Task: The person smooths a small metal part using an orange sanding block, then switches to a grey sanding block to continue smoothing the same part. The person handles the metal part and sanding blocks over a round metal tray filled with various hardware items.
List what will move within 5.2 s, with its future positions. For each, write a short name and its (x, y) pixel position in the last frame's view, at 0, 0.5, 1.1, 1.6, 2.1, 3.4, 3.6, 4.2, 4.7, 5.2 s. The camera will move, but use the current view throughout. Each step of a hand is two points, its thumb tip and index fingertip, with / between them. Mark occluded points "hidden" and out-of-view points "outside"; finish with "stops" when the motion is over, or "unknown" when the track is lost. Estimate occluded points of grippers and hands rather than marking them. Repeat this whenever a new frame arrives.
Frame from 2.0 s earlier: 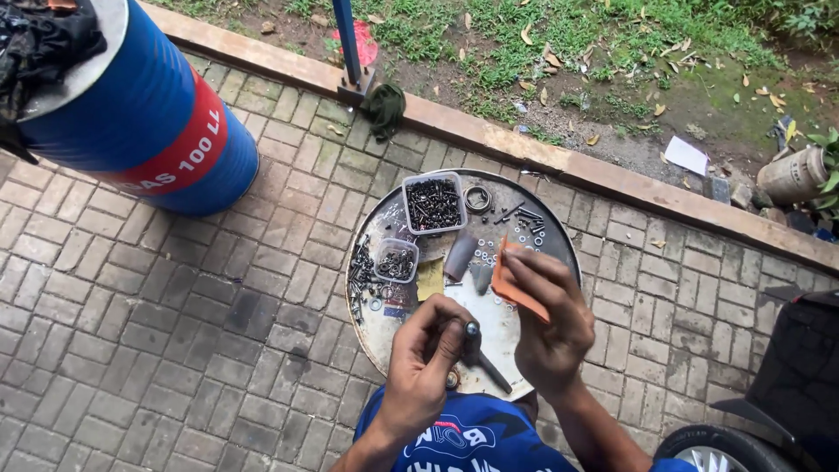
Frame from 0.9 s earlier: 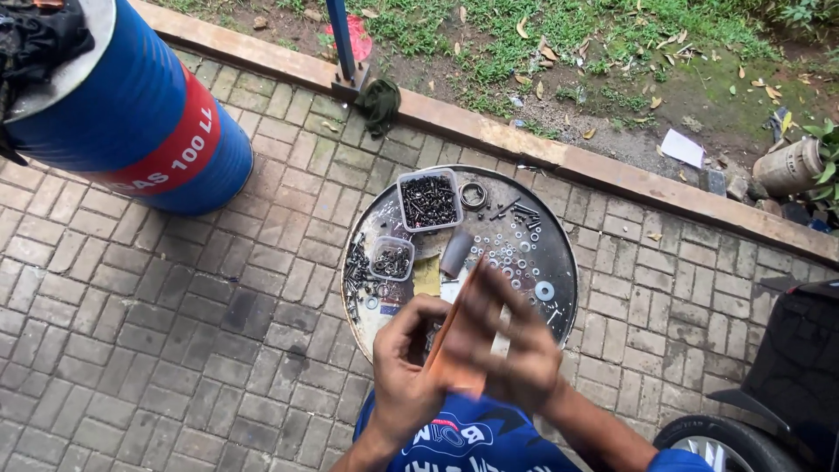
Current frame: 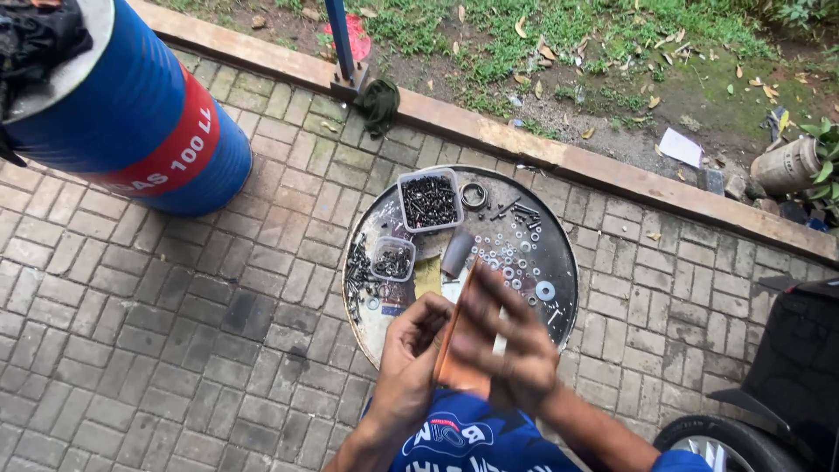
orange sanding block: (459, 334) (463, 317) (445, 306) (452, 299) (428, 336) (420, 330) (430, 334) (421, 366) (423, 336) (413, 362)
left hand: (457, 322)/(456, 326) (454, 327)/(450, 323) (439, 307)/(443, 309) (435, 298)/(439, 317) (445, 334)/(432, 310) (421, 335)/(426, 310) (415, 318)/(420, 318) (419, 337)/(423, 335) (430, 337)/(438, 331) (426, 334)/(432, 333)
right hand: (461, 354)/(455, 336) (461, 341)/(452, 322) (456, 349)/(436, 315) (453, 338)/(442, 306) (454, 386)/(418, 349) (448, 362)/(413, 333) (468, 373)/(421, 347) (449, 400)/(415, 382) (449, 377)/(415, 340) (445, 397)/(403, 382)

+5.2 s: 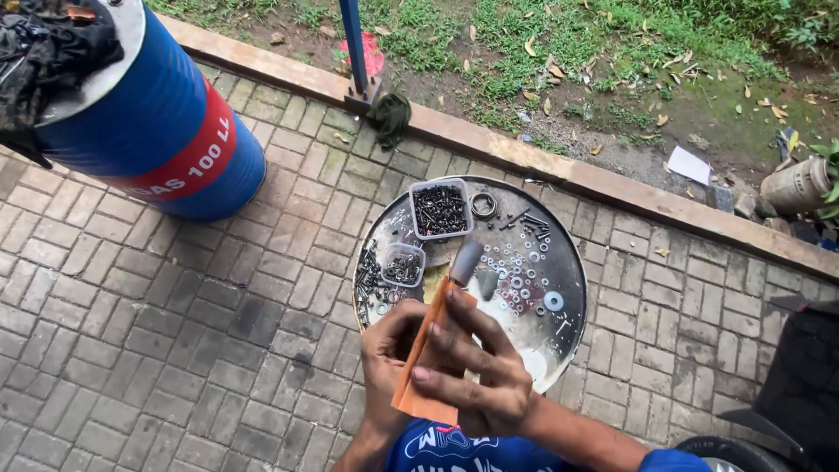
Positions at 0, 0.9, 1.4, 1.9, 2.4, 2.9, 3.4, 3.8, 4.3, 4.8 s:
orange sanding block: (429, 357) (445, 350) (459, 331) (463, 322) (499, 281) (452, 365) (471, 248) (466, 317) (457, 317) (444, 286)
small metal bolt: hidden hidden hidden hidden (451, 325) (451, 323) (450, 322) (417, 297) (405, 287) (357, 306)
left hand: (441, 331)/(446, 331) (469, 326)/(462, 325) (445, 318)/(450, 314) (454, 329)/(467, 325) (438, 323)/(446, 321) (447, 333)/(455, 338) (450, 327)/(447, 324) (419, 306)/(413, 297) (408, 292)/(402, 287) (370, 296)/(367, 293)
right hand: (459, 391)/(418, 376) (478, 384)/(439, 360) (492, 358)/(455, 335) (489, 359)/(458, 330) (516, 311)/(496, 276) (487, 413)/(442, 387) (490, 260)/(476, 244) (470, 310)/(468, 305) (459, 308)/(458, 307) (439, 318)/(448, 311)

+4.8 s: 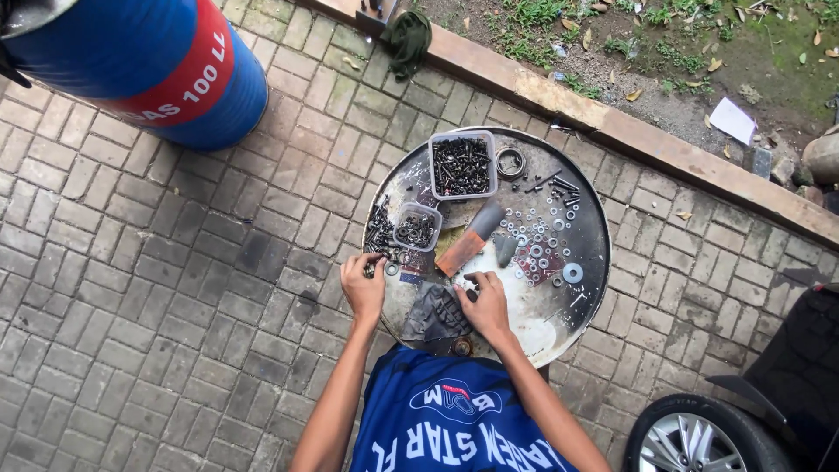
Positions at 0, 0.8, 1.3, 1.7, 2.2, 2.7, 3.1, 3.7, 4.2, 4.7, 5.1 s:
small metal bolt: hidden hidden hidden hidden hidden (451, 197) (479, 225) (470, 275) (458, 290) (406, 295) (432, 316)
dark grey rag: (434, 316) (434, 316) (434, 316) (434, 316) (434, 316) (434, 316) (434, 316) (434, 316) (434, 316) (434, 316) (436, 333)
left hand: (383, 258)/(380, 255) (384, 259)/(375, 254) (427, 182)/(424, 176) (441, 159)/(444, 161) (454, 162)/(455, 157) (445, 187)/(453, 184) (477, 230)/(480, 226) (472, 288)/(474, 278) (454, 290)/(457, 285) (405, 299)/(401, 292) (419, 323)/(432, 315)
right hand: (455, 286)/(464, 278) (442, 290)/(459, 285) (447, 300)/(457, 273) (448, 305)/(458, 280) (449, 307)/(458, 284) (460, 278)/(462, 274) (475, 238)/(493, 226) (473, 278)/(471, 271) (465, 293)/(455, 267) (445, 294)/(446, 272) (430, 319)/(438, 307)

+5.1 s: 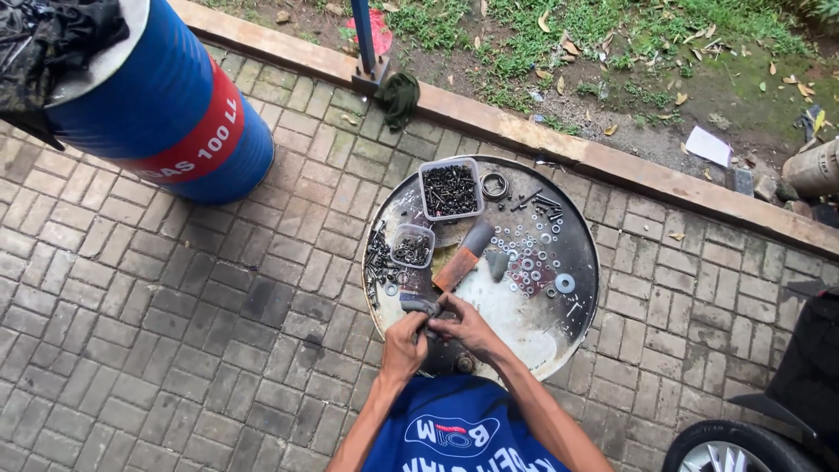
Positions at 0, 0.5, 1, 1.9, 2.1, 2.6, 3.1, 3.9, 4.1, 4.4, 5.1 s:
grey sanding pad: (497, 264) (497, 264) (495, 261) (558, 325) (582, 341) (612, 369) (595, 403) (588, 419) stops
small metal bolt: (430, 323) (438, 335) (428, 320) (552, 349) (569, 353) (592, 373) (582, 378) (591, 388) hidden hidden hidden
left hand: (419, 331)/(430, 322) (429, 341)/(434, 337) (426, 328)/(424, 321) (550, 360)/(545, 353) (569, 359)/(560, 353) (590, 380)/(587, 378) (584, 384)/(584, 385) (589, 393)/(594, 397) (597, 399)/(602, 400) (593, 394)/(597, 396) (583, 386)/(592, 393)
right hand: (428, 324)/(436, 314) (439, 331)/(444, 317) (486, 267)/(508, 248) (575, 317)/(567, 306) (600, 343)/(591, 322) (600, 369)/(616, 362) (580, 426)/(594, 419) (599, 429)/(594, 422) (600, 432)/(596, 427) (584, 438)/(588, 430) (600, 443)/(584, 427)

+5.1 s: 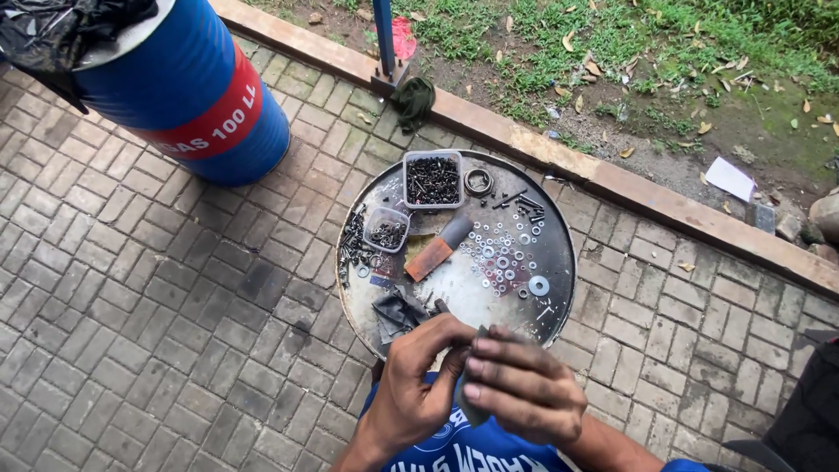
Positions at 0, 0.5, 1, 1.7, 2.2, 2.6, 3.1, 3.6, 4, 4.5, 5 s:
grey sanding pad: (475, 378) (475, 365) (467, 363) (459, 376) (456, 383) (488, 332) (467, 339) (461, 374) (471, 359) (470, 369) (472, 369)
left hand: (469, 345)/(479, 355) (468, 341)/(469, 348) (460, 336)/(466, 337) (456, 341)/(465, 347) (451, 347)/(460, 348) (459, 339)/(461, 353) (453, 335)/(456, 345) (452, 347)/(460, 357) (458, 353)/(459, 360) stops
right hand: (482, 408)/(469, 391) (465, 382)/(472, 380) (459, 391)/(462, 377) (480, 403)/(456, 389) (466, 411)/(450, 398) (519, 342)/(497, 322) (469, 355)/(466, 342) (469, 397)/(458, 378) (461, 378)/(468, 362) (462, 401)/(468, 372) (463, 400)/(472, 368)

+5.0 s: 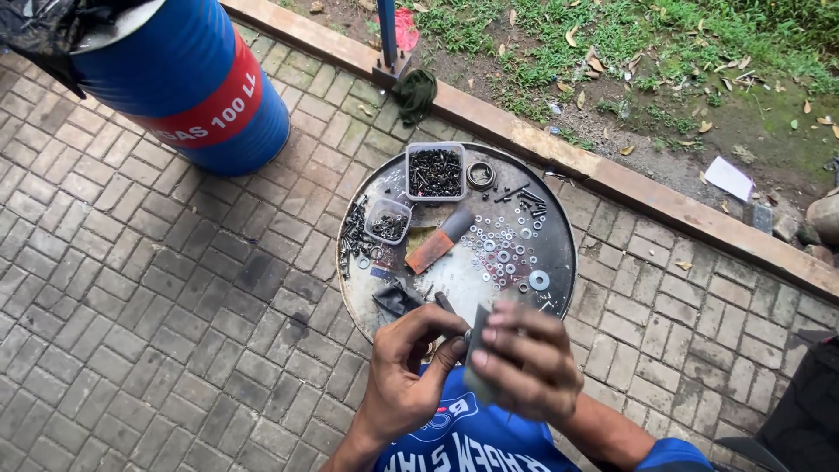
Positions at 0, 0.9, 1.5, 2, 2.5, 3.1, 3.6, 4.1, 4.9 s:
grey sanding pad: (478, 357) (485, 321) (473, 365) (479, 365) (483, 377) (496, 339) (491, 338) (490, 340) (484, 345)
left hand: (469, 336)/(463, 342) (454, 329)/(467, 332) (451, 336)/(467, 338) (470, 340)/(471, 340) (469, 351)/(475, 350) (477, 344)/(479, 350) (476, 342)/(478, 346) (474, 349)/(475, 353) (474, 340)/(468, 349)
right hand: (469, 387)/(479, 356) (476, 336)/(485, 317) (469, 397)/(469, 369) (475, 401)/(478, 372) (476, 421)/(482, 387) (484, 360)/(497, 343) (482, 354)/(491, 342) (478, 357)/(488, 339) (476, 364)/(486, 345)

